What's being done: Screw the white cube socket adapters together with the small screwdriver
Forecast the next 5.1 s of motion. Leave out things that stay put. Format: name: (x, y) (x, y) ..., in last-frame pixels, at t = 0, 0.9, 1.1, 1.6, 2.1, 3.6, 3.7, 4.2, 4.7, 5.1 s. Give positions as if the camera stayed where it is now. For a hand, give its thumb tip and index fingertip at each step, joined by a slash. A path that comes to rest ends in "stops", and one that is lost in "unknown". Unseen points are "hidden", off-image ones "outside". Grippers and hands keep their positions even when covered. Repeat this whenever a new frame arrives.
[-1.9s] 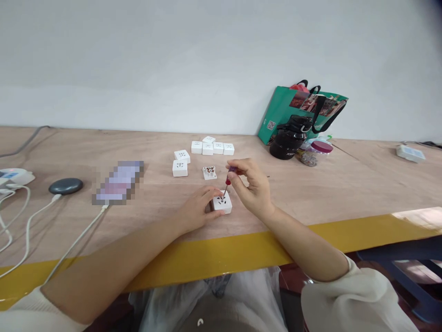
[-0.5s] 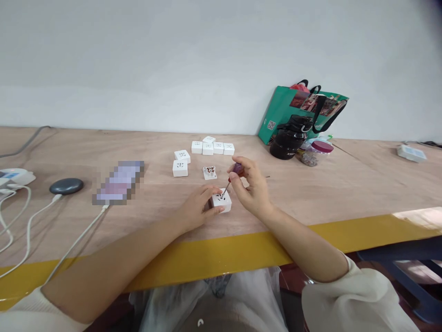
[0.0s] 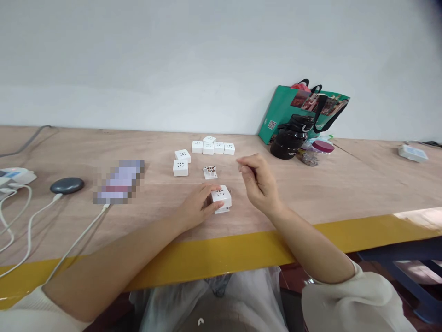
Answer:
white socket cover: (221, 196) (260, 176) (261, 175) (258, 173) (258, 169) (243, 174) stops
white socket base with metal contacts: (222, 209) (223, 203) (217, 192) (210, 182) (209, 181) (211, 176) stops
white cube socket adapter: (180, 168) (180, 168) (180, 168) (180, 168) (180, 168) (181, 187) (187, 192) (203, 198) (205, 195) (214, 191)
left hand: (221, 202)/(222, 191) (220, 207)/(226, 199) (214, 195)/(219, 187) (207, 185)/(212, 178) (207, 186)/(211, 175) (180, 190)/(183, 188) (185, 196)/(188, 194) (214, 198)/(206, 178) (212, 204)/(210, 175) (218, 201)/(214, 181)
right hand: (243, 173)/(236, 164) (259, 173)/(264, 175) (258, 169)/(264, 174) (259, 163)/(264, 170) (261, 161)/(264, 168) (243, 177)/(244, 174) (243, 173)/(244, 170) (220, 192)/(214, 185) (224, 181)/(219, 176) (257, 156)/(251, 157)

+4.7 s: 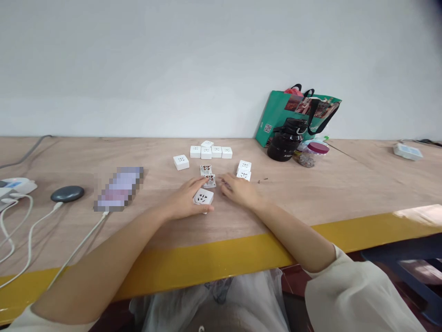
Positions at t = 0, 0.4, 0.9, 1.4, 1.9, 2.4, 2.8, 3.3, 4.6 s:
small purple-handled screwdriver: hidden (244, 178) (234, 185) (229, 191) (227, 187) (228, 184) stops
white cube socket adapter: (203, 199) (212, 195) (218, 205) stops
left hand: (211, 208)/(209, 179) (218, 204)/(213, 185) (223, 214)/(219, 194) (224, 216)/(222, 194) (223, 216)/(226, 202) stops
right hand: (223, 184)/(218, 179) (253, 160)/(248, 161) (240, 172)/(235, 171) (231, 183)/(223, 169) (233, 181)/(226, 167) (226, 184)/(224, 167) (225, 185)/(223, 170) (231, 180)/(231, 160) (233, 181)/(229, 165)

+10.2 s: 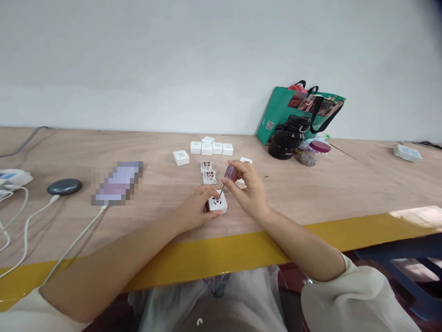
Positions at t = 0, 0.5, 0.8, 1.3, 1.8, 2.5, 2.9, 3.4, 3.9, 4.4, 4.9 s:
right hand: (226, 179)/(227, 164) (230, 178)/(226, 159) (227, 179)/(226, 158) (230, 180)/(226, 165) (227, 178)/(228, 164) (232, 175)/(232, 157) (231, 177)/(226, 162) (224, 177)/(221, 160) (228, 176)/(225, 153) (230, 176)/(229, 153) (234, 172)/(231, 152)

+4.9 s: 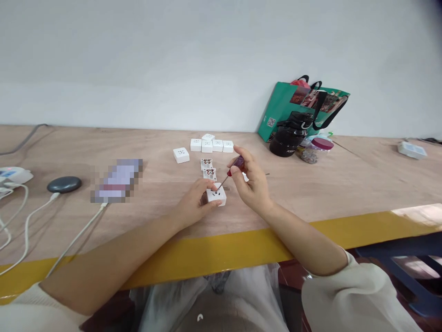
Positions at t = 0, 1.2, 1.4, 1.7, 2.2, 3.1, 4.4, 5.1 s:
small purple-handled screwdriver: (231, 172) hidden hidden hidden (258, 176) (233, 182) (224, 176) (222, 176)
white cube socket adapter: (216, 195) (204, 182) (202, 181) (207, 183) (216, 198) stops
left hand: (219, 202)/(216, 193) (195, 168)/(209, 175) (191, 169)/(209, 175) (201, 171)/(212, 177) (220, 206)/(218, 186) (222, 213)/(222, 196) (220, 210)/(218, 198) (220, 210)/(219, 197)
right hand: (234, 169)/(231, 149) (217, 187)/(219, 191) (215, 188)/(214, 188) (218, 186)/(219, 191) (263, 160)/(257, 160) (236, 166)/(232, 166) (224, 169)/(224, 160) (225, 169)/(217, 159)

